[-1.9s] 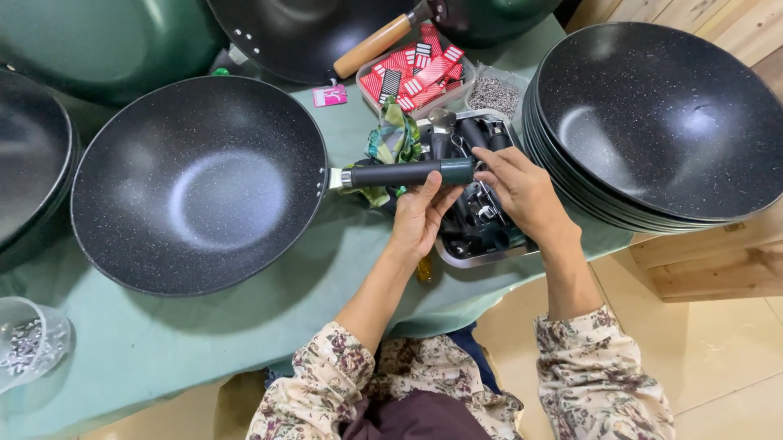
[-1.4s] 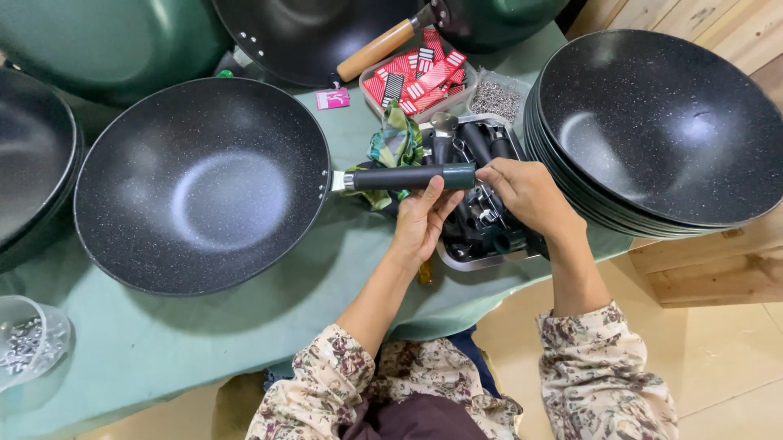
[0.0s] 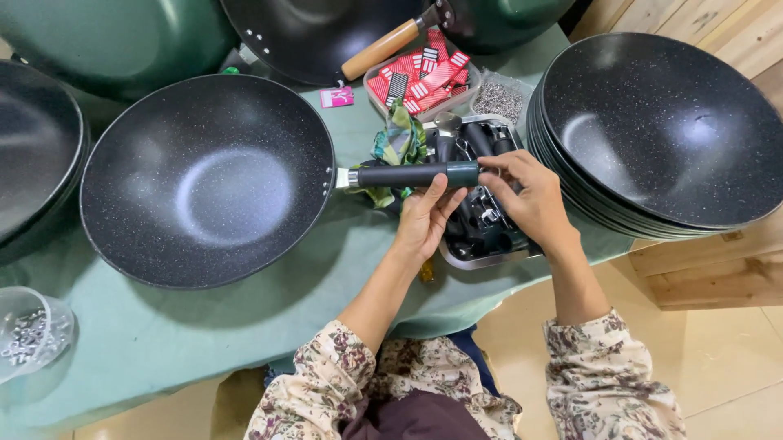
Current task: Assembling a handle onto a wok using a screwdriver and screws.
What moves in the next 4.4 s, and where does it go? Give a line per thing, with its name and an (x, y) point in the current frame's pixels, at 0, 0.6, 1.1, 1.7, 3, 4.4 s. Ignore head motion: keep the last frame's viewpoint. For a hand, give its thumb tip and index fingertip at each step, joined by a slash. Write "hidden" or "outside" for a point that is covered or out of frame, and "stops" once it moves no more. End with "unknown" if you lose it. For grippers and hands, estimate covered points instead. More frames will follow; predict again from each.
right hand: (481, 178)/(480, 160) (484, 161)/(497, 191) (484, 163)/(482, 158) (485, 182)/(483, 167) (488, 179)/(482, 159) (483, 175)/(480, 166)

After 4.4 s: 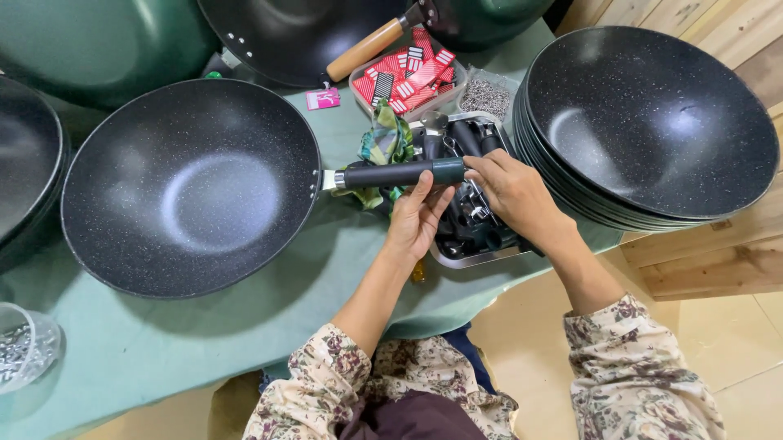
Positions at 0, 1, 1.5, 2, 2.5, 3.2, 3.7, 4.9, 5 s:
red striped tag with white back: hidden hidden hidden hidden hidden (424, 70) (420, 73) (417, 155) (418, 173)
small metal ball chain: hidden hidden hidden hidden hidden hidden hidden (472, 82) (474, 102)
left hand: (426, 173)/(433, 176) (344, 175)/(359, 169) (365, 183)/(400, 191) (412, 98)/(419, 86) (407, 96)/(419, 88) (426, 87)/(422, 71) (421, 84)/(424, 72) (413, 149)/(428, 124) (414, 165)/(428, 140)
right hand: (469, 171)/(465, 163) (441, 184)/(438, 154) (441, 175)/(437, 151) (445, 84)/(443, 74) (426, 89)/(423, 74) (433, 57)/(424, 58) (470, 103)/(474, 96) (480, 73)/(473, 75) (486, 98)/(479, 100)

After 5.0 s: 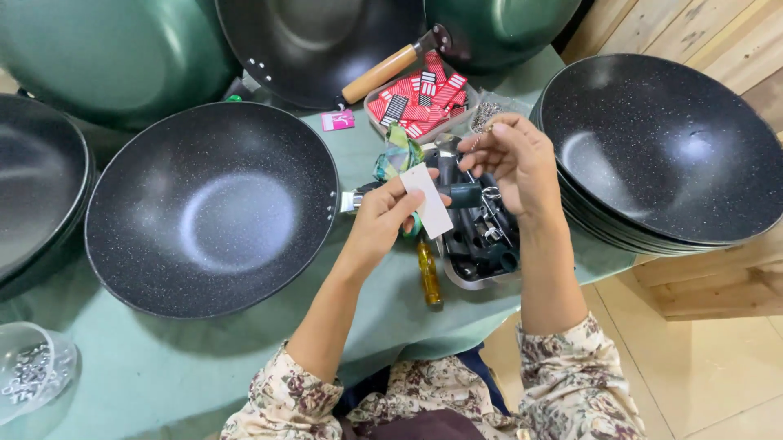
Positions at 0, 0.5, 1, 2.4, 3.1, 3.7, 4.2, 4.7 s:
red striped tag with white back: (426, 200) (429, 264) (420, 265) (414, 265) (418, 270) (417, 294) (422, 264) (468, 245)
small metal ball chain: (482, 131) (462, 240) (437, 253) (420, 255) (425, 257) (425, 269) (434, 260) (483, 234)
left hand: (421, 193)/(435, 168) (424, 258)/(434, 233) (419, 264)/(425, 240) (419, 274)/(423, 244) (405, 273)/(425, 249) (419, 274)/(421, 268) (414, 260)/(410, 259) (460, 240)/(456, 238)
right hand: (494, 127)/(487, 129) (479, 225)/(467, 221) (441, 258)/(438, 244) (422, 257)/(424, 253) (429, 263)/(430, 258) (430, 268)/(430, 266) (449, 265)/(445, 260) (501, 228)/(498, 216)

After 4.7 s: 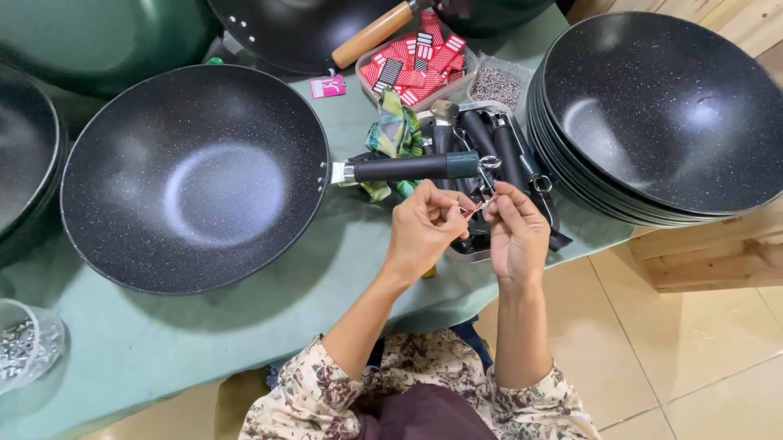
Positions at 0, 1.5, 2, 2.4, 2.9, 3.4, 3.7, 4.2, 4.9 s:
red striped tag with white back: (466, 216) hidden hidden hidden hidden (477, 196) (473, 185) (477, 189) (478, 179)
small metal ball chain: (482, 205) (487, 169) (488, 172) (489, 172) (489, 172) (488, 161) stops
left hand: (459, 211)/(454, 209) (484, 156)/(496, 130) (485, 162)/(497, 123) (488, 165)/(501, 121) (489, 163)/(506, 128) (484, 159)/(498, 124) (476, 161)/(484, 122) (474, 165)/(490, 124) (482, 164)/(487, 146)
right hand: (501, 199)/(497, 187) (492, 172)/(542, 148) (492, 174)/(512, 154) (493, 177)/(519, 159) (492, 176)/(516, 156) (492, 163)/(494, 154) (486, 166)/(489, 159) (487, 167)/(490, 162) (495, 164)/(489, 167)

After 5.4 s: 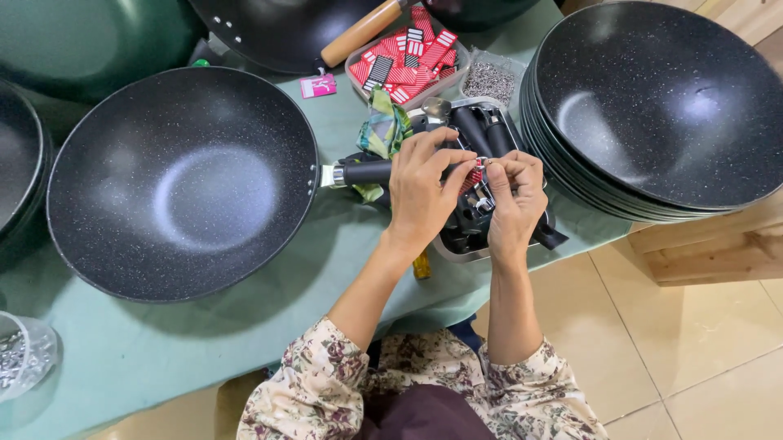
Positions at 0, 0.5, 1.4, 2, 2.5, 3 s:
red striped tag with white back: (475, 176) (469, 189) (470, 190) (471, 194) hidden hidden

